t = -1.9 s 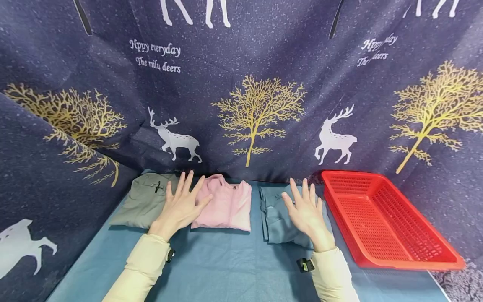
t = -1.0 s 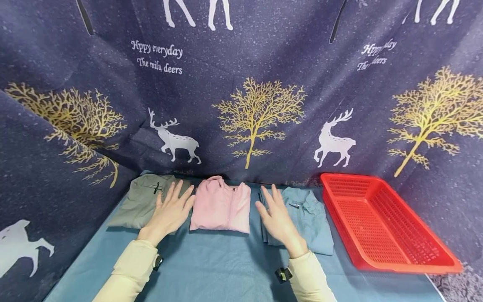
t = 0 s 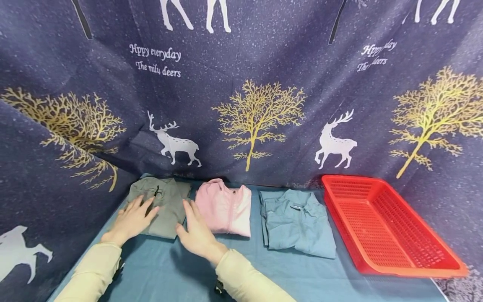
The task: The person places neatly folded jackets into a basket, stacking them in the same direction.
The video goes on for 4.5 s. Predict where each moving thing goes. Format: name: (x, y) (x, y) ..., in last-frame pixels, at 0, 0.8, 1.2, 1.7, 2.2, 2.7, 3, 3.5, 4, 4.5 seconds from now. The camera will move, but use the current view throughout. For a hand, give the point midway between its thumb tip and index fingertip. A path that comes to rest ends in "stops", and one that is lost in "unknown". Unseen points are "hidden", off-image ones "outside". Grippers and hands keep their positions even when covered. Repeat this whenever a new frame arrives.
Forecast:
folded gray-green jacket: (156, 206) (156, 206) (152, 209) (156, 212) (155, 215) (163, 214) (169, 209) (205, 205) (259, 210) (299, 210)
left hand: (155, 203) (135, 201) (136, 202) (141, 204) (141, 204) (148, 199) (151, 191) (187, 189) (241, 195) (281, 194)
right hand: (179, 212) (171, 207) (173, 205) (171, 207) (174, 204) (182, 204) (187, 199) (222, 195) (277, 203) (319, 201)

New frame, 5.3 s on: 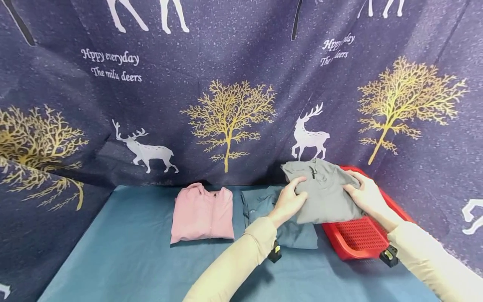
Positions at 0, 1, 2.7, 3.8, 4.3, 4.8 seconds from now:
folded gray-green jacket: (325, 192) (352, 191) (356, 220) stops
left hand: (306, 186) (337, 191) (341, 203) (258, 192) (216, 197) (187, 203)
right hand: (346, 179) (366, 175) unknown

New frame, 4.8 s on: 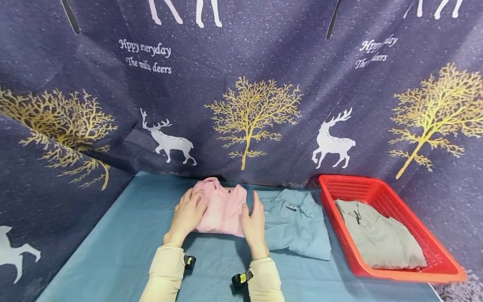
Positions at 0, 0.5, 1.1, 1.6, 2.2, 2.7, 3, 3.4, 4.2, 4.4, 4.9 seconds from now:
folded pink jacket: (219, 208) (219, 208) (218, 207) (217, 208) (217, 205) (219, 202) (221, 196) (231, 191) (297, 184) (309, 183) (357, 188)
left hand: (203, 197) (201, 199) (201, 200) (203, 200) (205, 199) (205, 196) (208, 191) (218, 184) (283, 180) (296, 178) (339, 185)
right hand: (249, 198) (238, 203) (235, 205) (235, 205) (233, 204) (236, 200) (240, 194) (252, 188) (320, 183) (336, 182) (388, 183)

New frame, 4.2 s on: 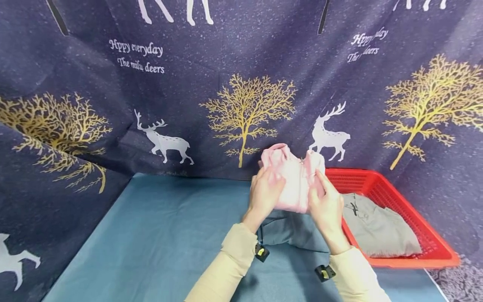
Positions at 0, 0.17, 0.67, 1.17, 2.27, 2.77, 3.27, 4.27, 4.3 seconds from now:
folded pink jacket: (293, 180) (305, 178) (353, 181) (377, 191) (378, 222) (380, 225) stops
left hand: (280, 176) (292, 174) (335, 179) (359, 189) (361, 228) unknown
right hand: (316, 178) (331, 176) (382, 175) (406, 182) unknown

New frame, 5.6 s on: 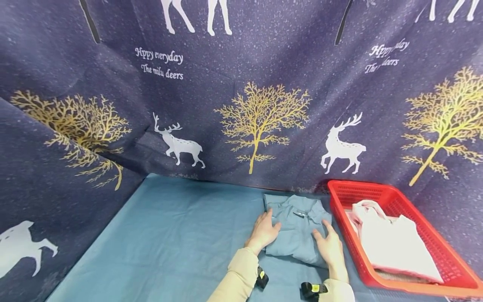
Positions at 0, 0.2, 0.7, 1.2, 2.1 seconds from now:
folded blue jacket: (297, 230) (295, 230) (293, 231) (296, 222) (332, 201)
left hand: (274, 216) (273, 215) (271, 217) (273, 206) (307, 187)
right hand: (320, 226) (316, 227) (314, 222) (317, 211) (355, 187)

